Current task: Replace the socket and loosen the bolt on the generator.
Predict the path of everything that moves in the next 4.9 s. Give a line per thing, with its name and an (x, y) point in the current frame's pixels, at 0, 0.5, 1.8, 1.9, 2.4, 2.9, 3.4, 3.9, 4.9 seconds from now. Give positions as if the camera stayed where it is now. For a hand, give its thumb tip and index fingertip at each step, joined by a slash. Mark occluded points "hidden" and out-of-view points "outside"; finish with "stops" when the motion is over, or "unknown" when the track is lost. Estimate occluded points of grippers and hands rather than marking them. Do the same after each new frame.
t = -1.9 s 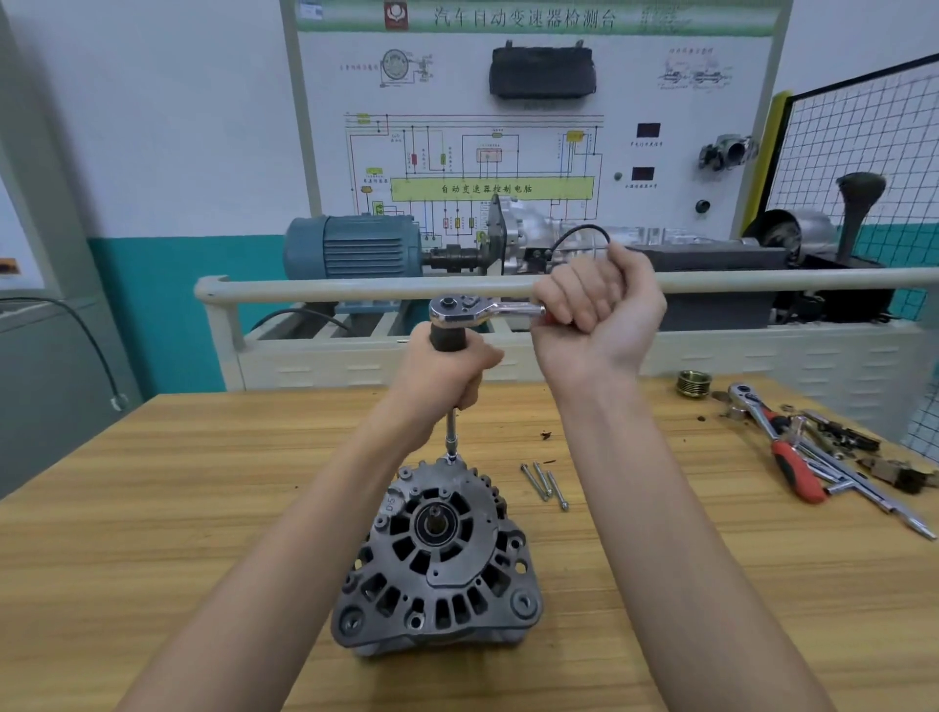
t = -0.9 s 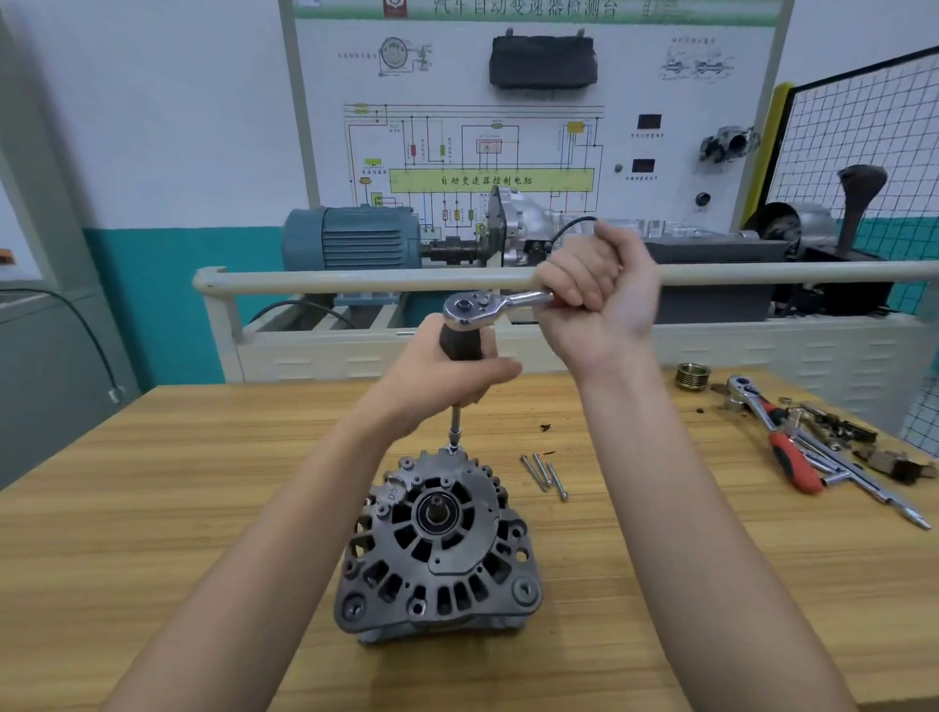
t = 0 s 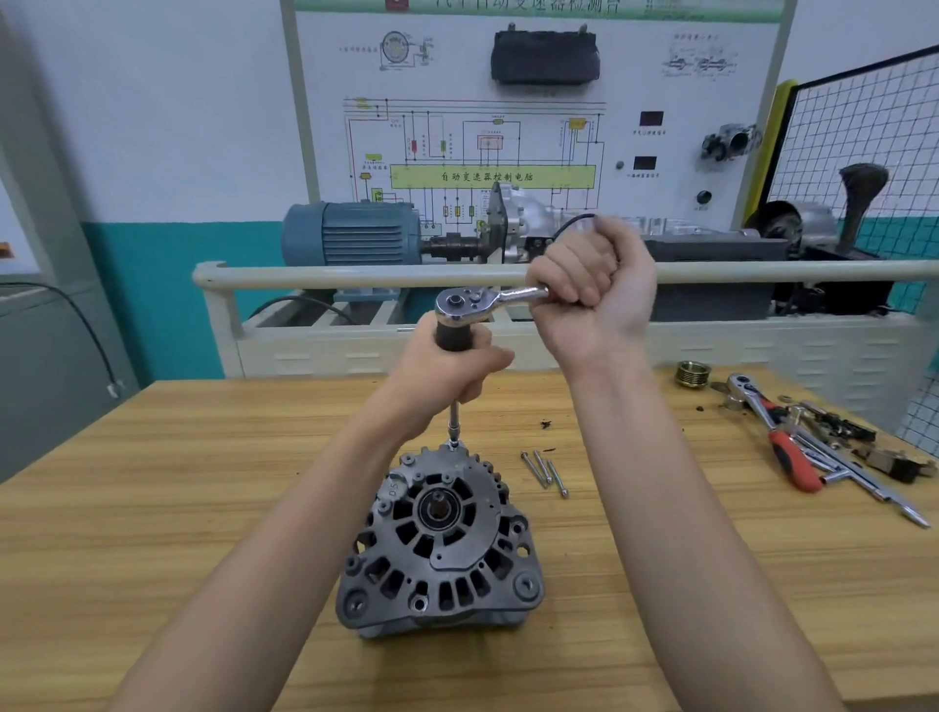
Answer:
ratchet wrench with socket extension: (471, 304) (481, 307) (489, 314) (483, 315) (479, 319) (474, 302) (458, 302) (477, 309) (476, 302)
left hand: (509, 357)/(468, 372) (526, 373)/(488, 382) (529, 385)/(484, 393) (525, 375)/(479, 383) (528, 391)/(481, 396) (511, 358)/(480, 376) (480, 337)/(468, 358) (510, 352)/(480, 377) (517, 361)/(484, 374)
right hand: (581, 219)/(616, 272) (561, 208)/(604, 255) (566, 210)/(611, 254) (571, 215)/(616, 260) (564, 211)/(610, 257) (611, 226)/(643, 286) (608, 247)/(629, 313) (588, 225)/(625, 276) (592, 219)/(627, 270)

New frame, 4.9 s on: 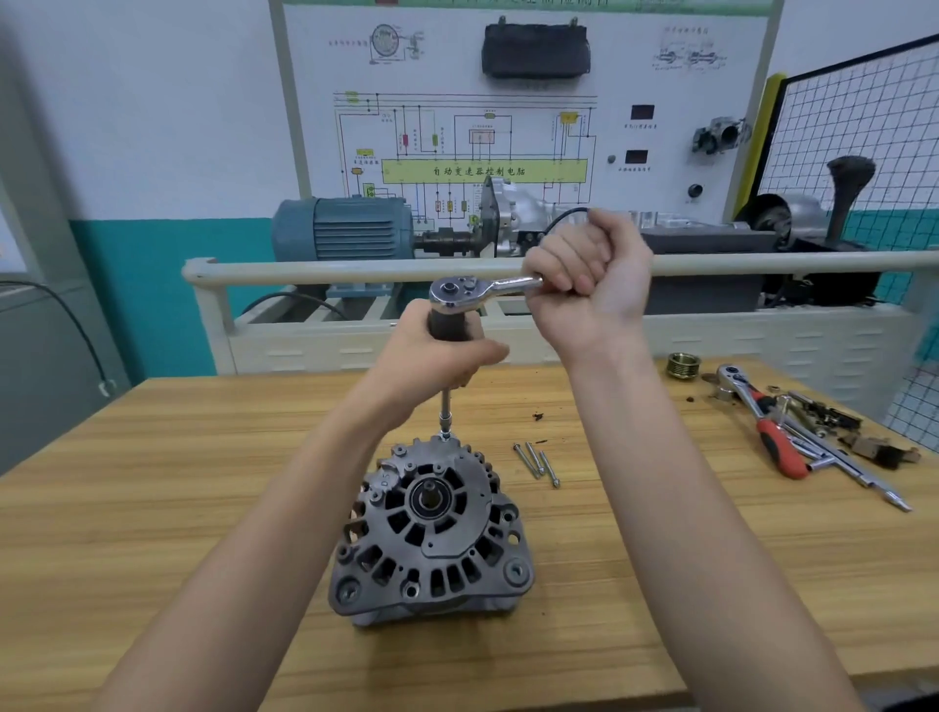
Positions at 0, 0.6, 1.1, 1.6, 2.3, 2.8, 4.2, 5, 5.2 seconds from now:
ratchet wrench with socket extension: (464, 292) (469, 295) (445, 292) (458, 297) (467, 314) (465, 299) (463, 297) (460, 294) (469, 301)
left hand: (505, 350)/(472, 362) (509, 343)/(480, 354) (476, 322)/(451, 344) (504, 347)/(462, 362) (513, 365)/(467, 382) (515, 372)/(462, 369) (505, 357)/(457, 361) (487, 338)/(461, 352) (500, 348)/(472, 359)
right hand: (578, 209)/(611, 259) (585, 214)/(623, 266) (595, 225)/(612, 291) (562, 205)/(598, 253) (558, 206)/(599, 252) (533, 194)/(574, 230) (553, 203)/(589, 246) (597, 234)/(620, 289) (601, 225)/(633, 281)

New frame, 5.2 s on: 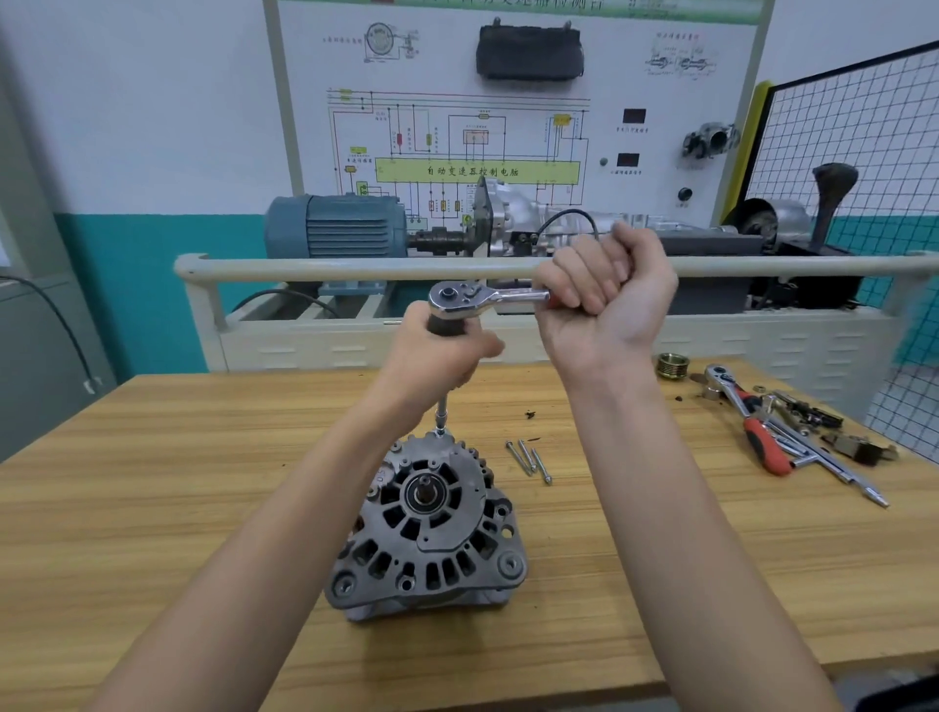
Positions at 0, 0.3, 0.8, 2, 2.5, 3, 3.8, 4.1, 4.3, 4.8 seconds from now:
ratchet wrench with socket extension: (465, 298) (492, 332) (451, 300) (461, 296) (455, 289) (456, 292) (451, 284) (459, 289) stops
left hand: (495, 345)/(468, 355) (529, 390)/(478, 399) (499, 370)/(456, 377) (492, 337)/(462, 346) (486, 332)/(460, 351) (499, 346)/(460, 364) (483, 329)/(457, 350) (507, 347)/(471, 364) (508, 344)/(465, 361) (513, 346)/(478, 362)
right hand: (595, 225)/(626, 280) (530, 201)/(574, 230) (545, 196)/(585, 235) (610, 238)/(627, 300) (595, 231)/(617, 287) (542, 193)/(584, 236) (592, 232)/(613, 292) (572, 212)/(611, 259) (550, 199)/(591, 242) (557, 200)/(596, 244)

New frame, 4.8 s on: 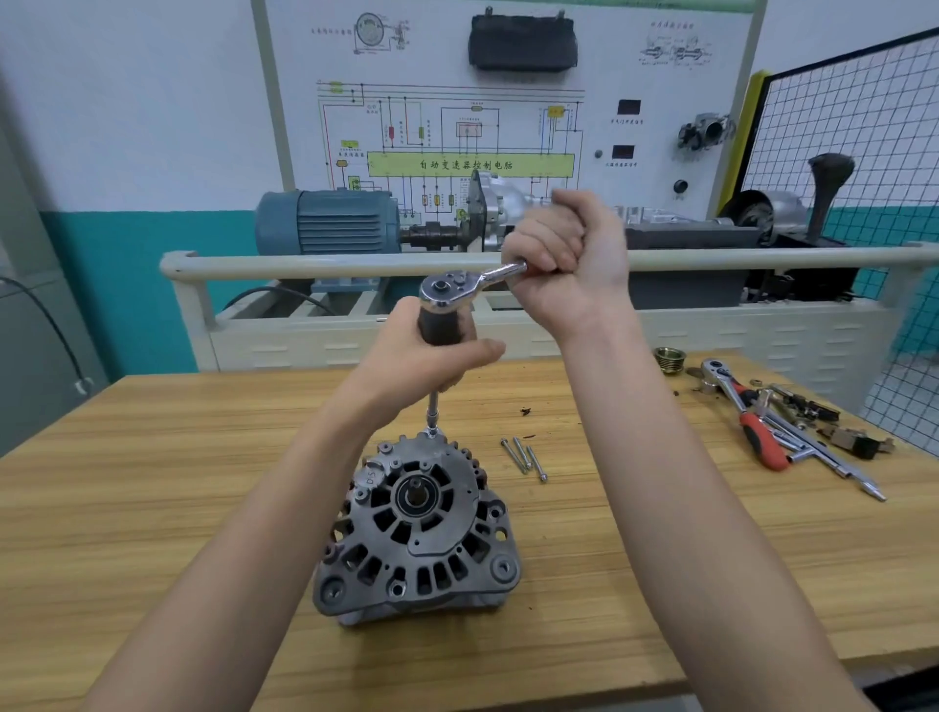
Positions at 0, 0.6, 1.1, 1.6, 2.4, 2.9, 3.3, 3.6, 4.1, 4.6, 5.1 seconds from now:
left hand: (504, 344)/(469, 362) (500, 347)/(456, 361) (482, 331)/(450, 345) (474, 323)/(450, 344) (493, 338)/(456, 351) (475, 328)/(449, 342) (502, 351)/(454, 362) (484, 328)/(455, 345) (479, 326)/(443, 350) (494, 351)/(441, 363) (491, 363)/(450, 373)
right hand: (548, 194)/(589, 238) (556, 198)/(596, 250) (595, 217)/(619, 287) (590, 228)/(615, 296) (593, 217)/(623, 278) (599, 233)/(618, 304) (545, 196)/(587, 242) (607, 234)/(625, 302) (585, 224)/(611, 285) (533, 191)/(575, 232) (535, 189)/(574, 236)

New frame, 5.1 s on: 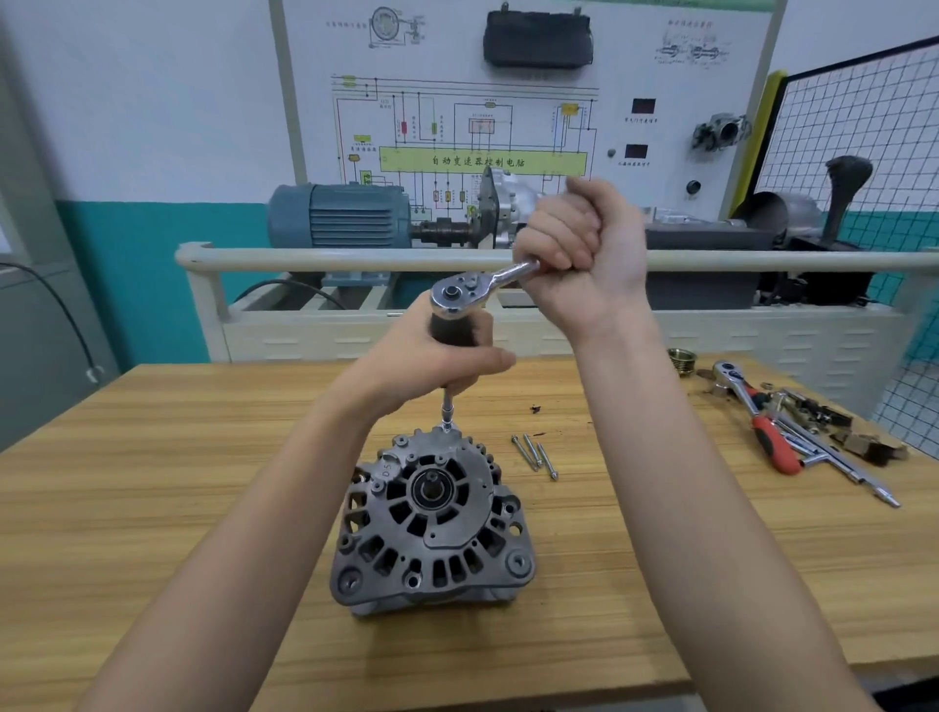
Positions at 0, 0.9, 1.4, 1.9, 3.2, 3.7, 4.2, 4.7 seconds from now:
left hand: (513, 358)/(473, 367) (518, 351)/(478, 369) (522, 336)/(481, 354) (508, 331)/(470, 344) (511, 332)/(474, 350) (504, 317)/(472, 347) (498, 312)/(476, 339) (498, 328)/(464, 346)
right hand: (562, 185)/(601, 233) (563, 192)/(605, 234) (548, 182)/(587, 223) (587, 192)/(621, 246) (583, 195)/(623, 247) (619, 220)/(645, 282) (622, 223)/(644, 287) (584, 200)/(617, 249)

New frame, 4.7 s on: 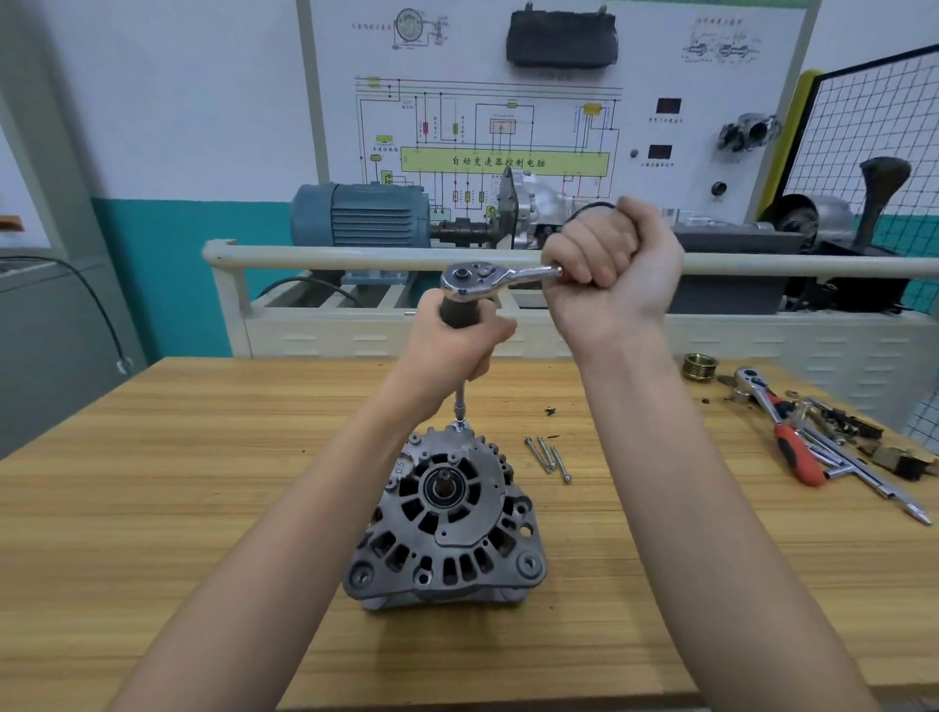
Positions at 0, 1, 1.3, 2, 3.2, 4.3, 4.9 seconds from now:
ratchet wrench with socket extension: (477, 277) (485, 278) (479, 284) (497, 290) (501, 281) (492, 278) (488, 278)
left hand: (513, 328)/(478, 346) (532, 333)/(495, 350) (516, 329)/(483, 349) (521, 339)/(487, 356) (538, 346)/(492, 356) (534, 341)/(497, 346) (526, 325)/(492, 348)
right hand: (603, 201)/(636, 251) (594, 189)/(631, 237) (618, 211)/(645, 267) (638, 227)/(662, 283) (575, 189)/(614, 227) (618, 203)/(652, 256) (630, 205)/(660, 261)

